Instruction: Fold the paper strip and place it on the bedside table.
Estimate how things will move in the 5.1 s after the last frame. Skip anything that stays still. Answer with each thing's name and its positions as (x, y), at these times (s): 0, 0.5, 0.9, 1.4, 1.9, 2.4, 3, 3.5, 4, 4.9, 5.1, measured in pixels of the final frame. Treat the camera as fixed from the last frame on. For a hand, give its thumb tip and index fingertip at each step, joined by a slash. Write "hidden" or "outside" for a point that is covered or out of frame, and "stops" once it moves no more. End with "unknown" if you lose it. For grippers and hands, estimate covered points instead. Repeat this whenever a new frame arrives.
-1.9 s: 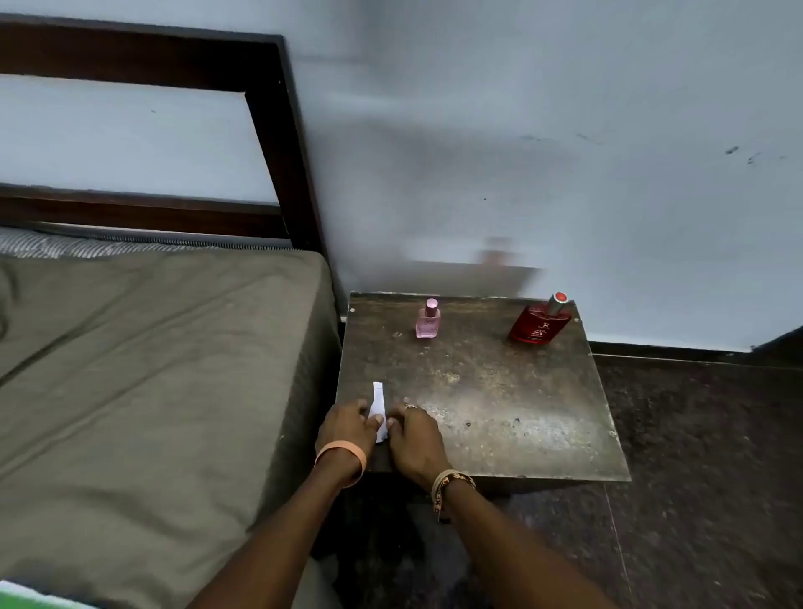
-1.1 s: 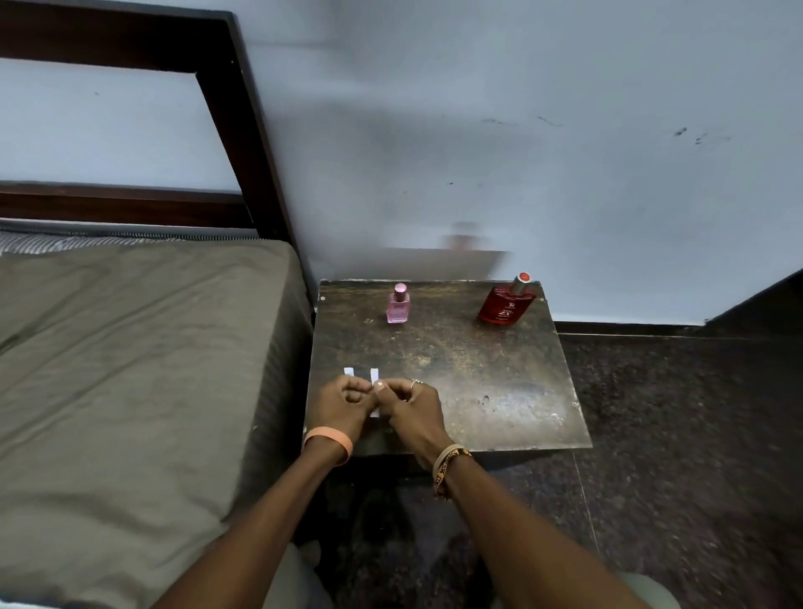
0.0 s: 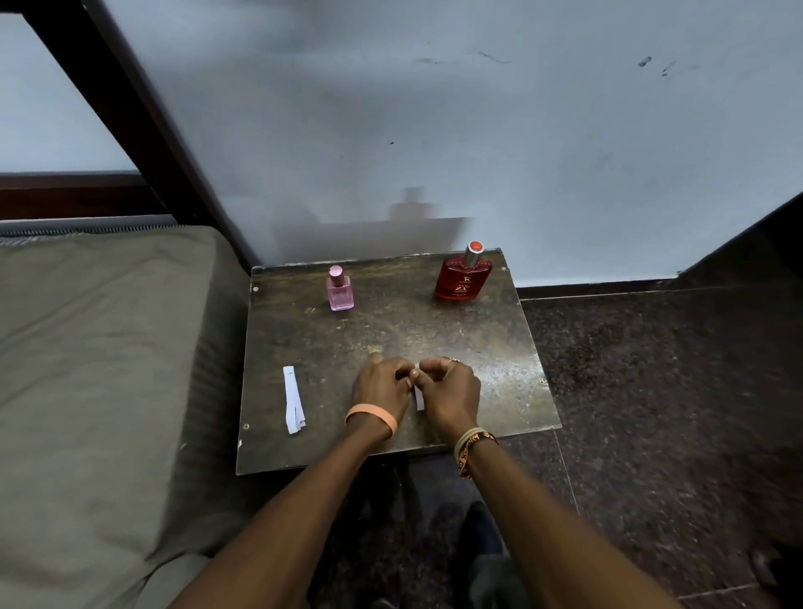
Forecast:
red perfume bottle: (462, 279) (462, 279) (462, 279) (458, 281) (521, 365) (516, 386) stops
silver perfume cap with red top: (474, 251) (474, 251) (474, 251) (474, 261) (528, 354) (533, 378) stops
left hand: (411, 375)/(417, 369) (410, 377)/(413, 367) (403, 373)/(403, 355) (430, 313)/(429, 287) (525, 365)/(541, 334) (526, 379)/(538, 349) (525, 382)/(536, 352) (534, 391)/(535, 356) (524, 388)/(543, 352) (533, 391)/(544, 347) (526, 384)/(539, 357)
right hand: (417, 370)/(420, 367) (419, 385)/(416, 372) (451, 329)/(483, 301) (454, 285)/(469, 274) (507, 368)/(520, 342) (504, 395)/(508, 393) (506, 394)/(512, 393) stops

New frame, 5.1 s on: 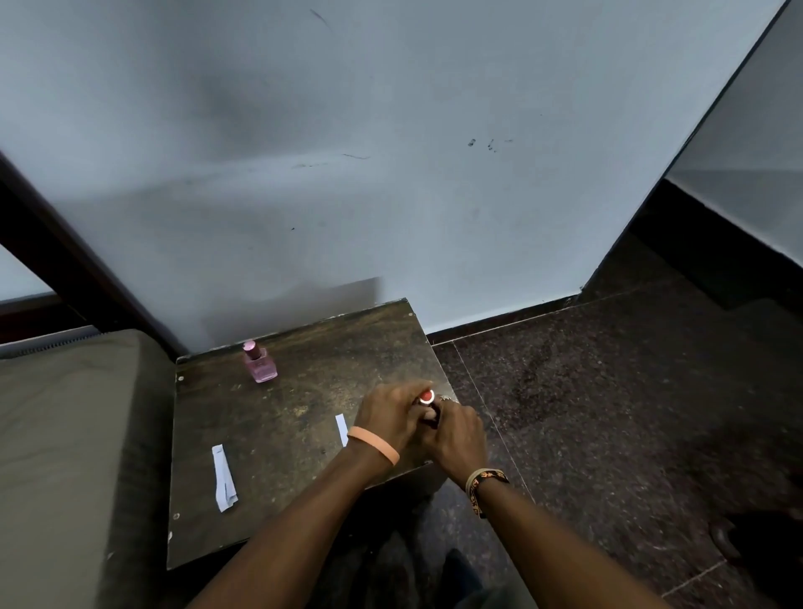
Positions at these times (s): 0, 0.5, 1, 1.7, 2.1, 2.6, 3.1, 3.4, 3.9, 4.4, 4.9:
red perfume bottle: (429, 416) (428, 416) (430, 419) (428, 417) (428, 417) (428, 416) (428, 417) (428, 416) (427, 416) (423, 411) (412, 417)
silver perfume cap with red top: (427, 398) (425, 398) (427, 402) (425, 400) (424, 395) (422, 395) (424, 402) (426, 397) (424, 395) (419, 385) (363, 374)
left hand: (423, 408)/(430, 382) (421, 412)/(429, 377) (424, 411)/(437, 384) (412, 411)/(433, 386) (423, 401)/(427, 380) (421, 408)/(424, 381) (427, 413)/(428, 376) (424, 407)/(427, 372) (425, 411)/(426, 367) (416, 399)/(421, 363) (369, 391)/(371, 361)
right hand: (418, 420)/(424, 419) (416, 418)/(423, 420) (421, 421)/(424, 418) (413, 423)/(422, 416) (415, 422)/(421, 418) (413, 419)/(420, 414) (419, 420)/(422, 420) (416, 420)/(419, 422) (416, 420)/(420, 416) (406, 427)/(414, 410) (410, 408)/(410, 366)

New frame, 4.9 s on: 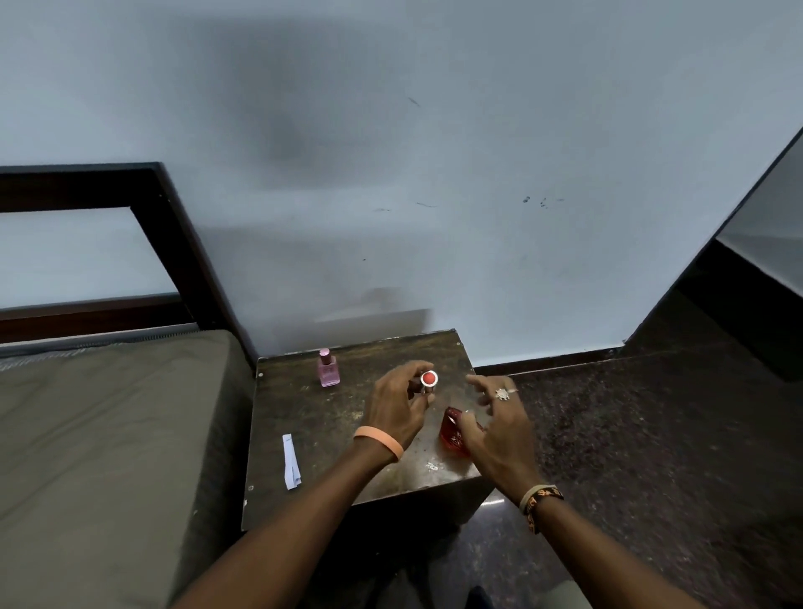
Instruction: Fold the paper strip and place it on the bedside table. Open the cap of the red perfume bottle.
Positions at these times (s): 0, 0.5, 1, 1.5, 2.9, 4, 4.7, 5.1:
narrow white paper strip: (393, 436) (393, 436) (393, 436) (393, 436) (393, 436) hidden (424, 427) (447, 422)
silver perfume cap with red top: (428, 380) (322, 386) (278, 405) (271, 406) stops
left hand: (431, 396)/(435, 371) (325, 400)/(321, 375) (280, 418)/(279, 395) (273, 419)/(272, 402) (379, 422)/(380, 417) (391, 432)/(392, 429) (421, 401)/(425, 400) (441, 397)/(445, 398)
right hand: (463, 415)/(466, 380) (324, 393)/(318, 381) (287, 414)/(275, 406) (281, 414)/(266, 408) (400, 427)/(398, 415) (389, 432)/(390, 421) (415, 412)/(426, 399) (468, 405)/(476, 386)

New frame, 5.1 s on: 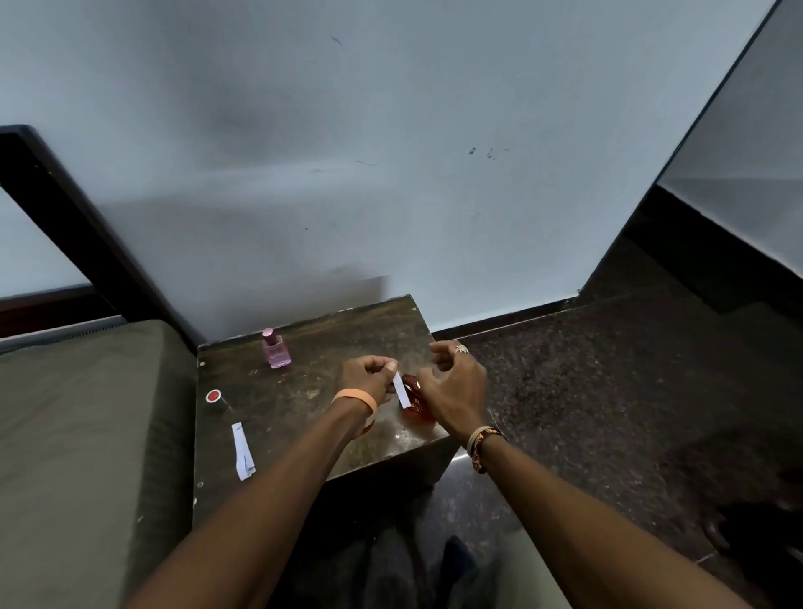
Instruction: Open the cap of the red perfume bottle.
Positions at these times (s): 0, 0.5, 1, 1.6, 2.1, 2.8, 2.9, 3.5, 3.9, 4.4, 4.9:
narrow white paper strip: (401, 390) (388, 406) (372, 406) (357, 391) (351, 397) (330, 419) (322, 424) (323, 422) (329, 420) (322, 424) (335, 453)
red perfume bottle: (419, 402) (416, 395) (400, 395) (417, 401) (390, 455) (366, 467) (350, 479) (362, 494) (357, 487) (358, 494) (406, 454)
left hand: (393, 365)/(397, 366) (383, 386)/(386, 386) (362, 382)/(369, 382) (344, 355)/(345, 357) (337, 373)/(338, 362) (315, 397)/(319, 386) (309, 405)/(315, 392) (304, 402)/(310, 390) (312, 401)/(317, 388) (304, 402)/(310, 389) (324, 427)/(332, 423)
right hand: (421, 371)/(428, 350) (412, 405)/(417, 387) (382, 391)/(402, 357) (418, 387)/(417, 316) (366, 481)/(358, 363) (342, 500)/(328, 402) (329, 512)/(306, 418) (339, 520)/(325, 431) (337, 510)/(321, 421) (337, 521)/(322, 433) (355, 497)/(400, 377)

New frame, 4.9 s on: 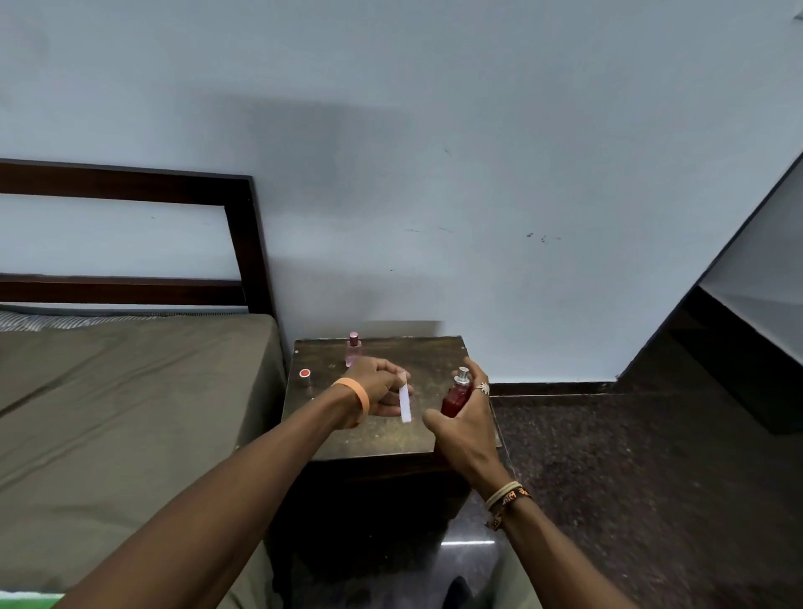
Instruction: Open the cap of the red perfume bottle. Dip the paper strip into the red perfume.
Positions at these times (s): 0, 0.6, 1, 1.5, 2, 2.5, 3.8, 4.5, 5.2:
narrow white paper strip: (405, 402) (419, 427) (438, 409) (457, 399) (434, 398) (303, 374) (368, 356) (462, 370) (465, 391)
red perfume bottle: (457, 401) (436, 422) (451, 416) (470, 404) (465, 406) stops
silver perfume cap with red top: (306, 377) (306, 377) (306, 377) (306, 377) (306, 377) hidden (377, 349) (473, 361) (477, 381)
left hand: (402, 383)/(408, 380) (420, 409)/(422, 407) (433, 396)/(438, 391) (454, 384)/(457, 382) (431, 385)/(434, 381) (299, 362)/(302, 359) (361, 344)/(366, 340) (460, 358)/(464, 355) (463, 378)/(467, 375)
right hand: (421, 416)/(459, 358) (424, 427)/(429, 390) (447, 423)/(438, 407) (463, 408)/(459, 390) (459, 410)/(476, 369) (355, 358)/(355, 341) (376, 357)/(372, 347) (475, 374)/(466, 357) (478, 393)/(471, 374)

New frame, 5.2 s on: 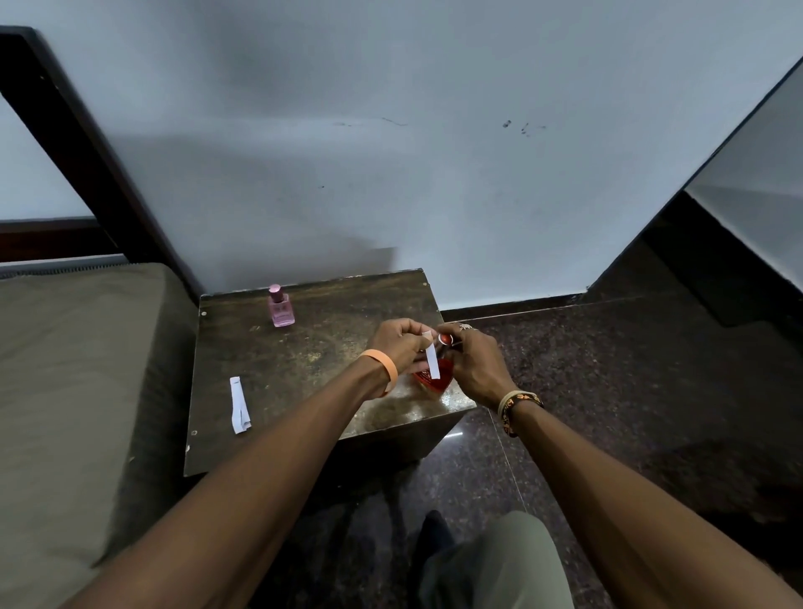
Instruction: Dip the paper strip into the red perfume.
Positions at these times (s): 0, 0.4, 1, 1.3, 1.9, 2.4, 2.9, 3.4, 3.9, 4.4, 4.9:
narrow white paper strip: (432, 359) (414, 357) (367, 392) (363, 385) (359, 425) (345, 429) (327, 456) (288, 424) (316, 434) (321, 453) (298, 417)
left hand: (428, 341)/(434, 337) (412, 337)/(418, 336) (378, 360)/(371, 332) (323, 346)/(324, 335) (279, 349)/(274, 328) (255, 364)/(250, 346) (265, 377)/(257, 350) (262, 377)/(257, 349) (254, 371)/(250, 347) (256, 374)/(252, 349) (250, 376)/(245, 351)
right hand: (448, 355)/(438, 331) (452, 347)/(451, 307) (374, 351)/(375, 375) (377, 334)/(385, 371) (373, 378)/(370, 412) (345, 398)/(345, 435) (339, 409)/(341, 445) (303, 388)/(291, 419) (323, 390)/(320, 427) (323, 392)/(324, 422) (314, 370)/(315, 396)

